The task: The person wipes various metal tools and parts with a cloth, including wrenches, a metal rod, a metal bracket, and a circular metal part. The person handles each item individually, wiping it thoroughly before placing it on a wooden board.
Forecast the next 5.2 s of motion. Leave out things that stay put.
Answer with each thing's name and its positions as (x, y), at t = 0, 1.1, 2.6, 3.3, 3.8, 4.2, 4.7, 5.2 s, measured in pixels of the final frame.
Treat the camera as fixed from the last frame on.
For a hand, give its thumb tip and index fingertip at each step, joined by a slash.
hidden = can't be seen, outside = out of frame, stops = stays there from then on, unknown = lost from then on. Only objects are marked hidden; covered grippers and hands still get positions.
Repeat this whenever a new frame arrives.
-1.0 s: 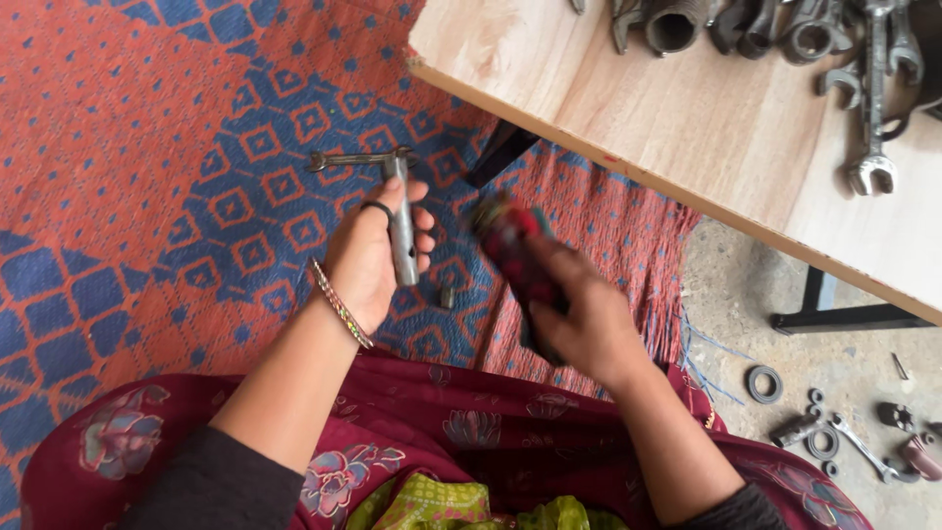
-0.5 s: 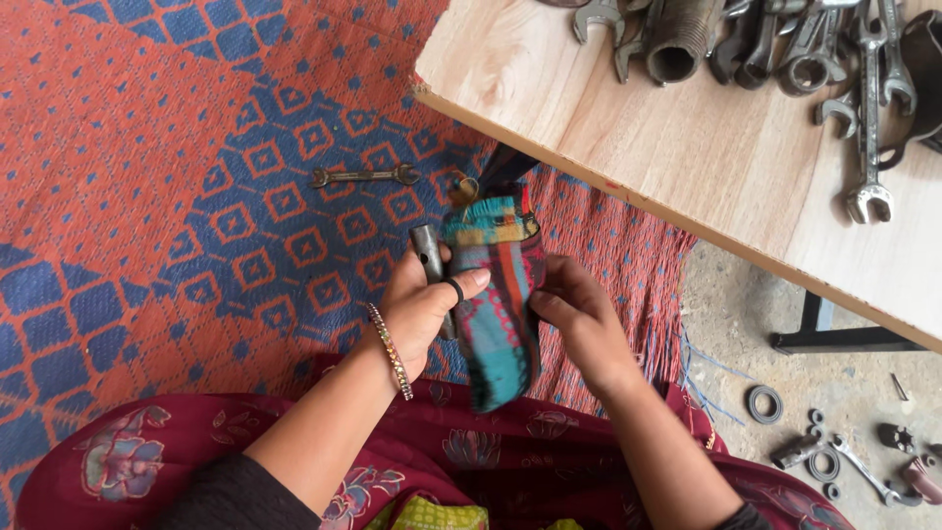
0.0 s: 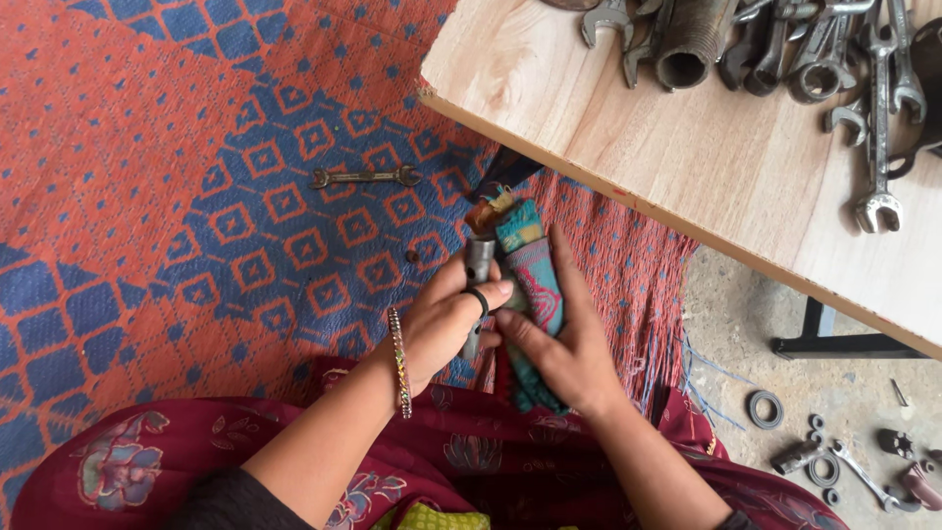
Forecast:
tubular metal socket wrench: (474, 294) (437, 253) (455, 296) (432, 260) (407, 240) (406, 237) (426, 249) (430, 243)
multicolored patterned cloth: (530, 287) (557, 278) (514, 280) (472, 340) (470, 344) (474, 335) (466, 341) (476, 346)
left hand: (506, 287)/(497, 286) (429, 267)/(453, 247) (471, 265)/(483, 262) (442, 249)/(439, 223) (413, 230)/(383, 188) (409, 225)/(381, 188) (428, 236)/(398, 202) (434, 232)/(404, 200)
right hand: (501, 320)/(554, 227) (602, 323)/(561, 262) (559, 322)/(523, 244) (524, 369)/(459, 319) (532, 369)/(463, 325) (529, 361)/(466, 313) (514, 383)/(468, 289) (512, 399)/(478, 295)

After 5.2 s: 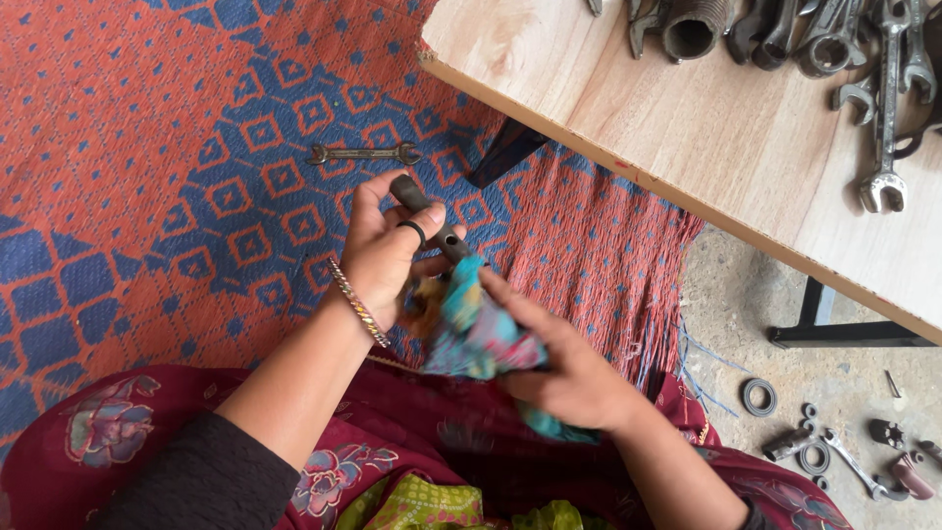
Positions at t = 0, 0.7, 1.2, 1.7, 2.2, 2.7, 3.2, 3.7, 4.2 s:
tubular metal socket wrench: (434, 225) (444, 235) (469, 240) (455, 241) (452, 249) (445, 245) (461, 252) (455, 250) (490, 231)
multicolored patterned cloth: (478, 331) (484, 299) (471, 342) (455, 347) (454, 339) (450, 353) (457, 357) (478, 363) (496, 301)
left hand: (438, 213)/(409, 181) (456, 225)/(453, 210) (474, 246)/(476, 221) (454, 227)/(471, 216) (445, 218)/(476, 216) (441, 203)/(488, 218) (468, 213)/(497, 229) (454, 207)/(493, 219) (474, 242)/(502, 223)
right hand: (513, 385)/(482, 279) (543, 347)/(494, 256) (498, 394)/(470, 280) (507, 385)/(453, 283) (506, 382)/(457, 279) (496, 399)/(466, 272) (509, 394)/(455, 287) (518, 405)/(469, 304) (542, 348)/(502, 245)

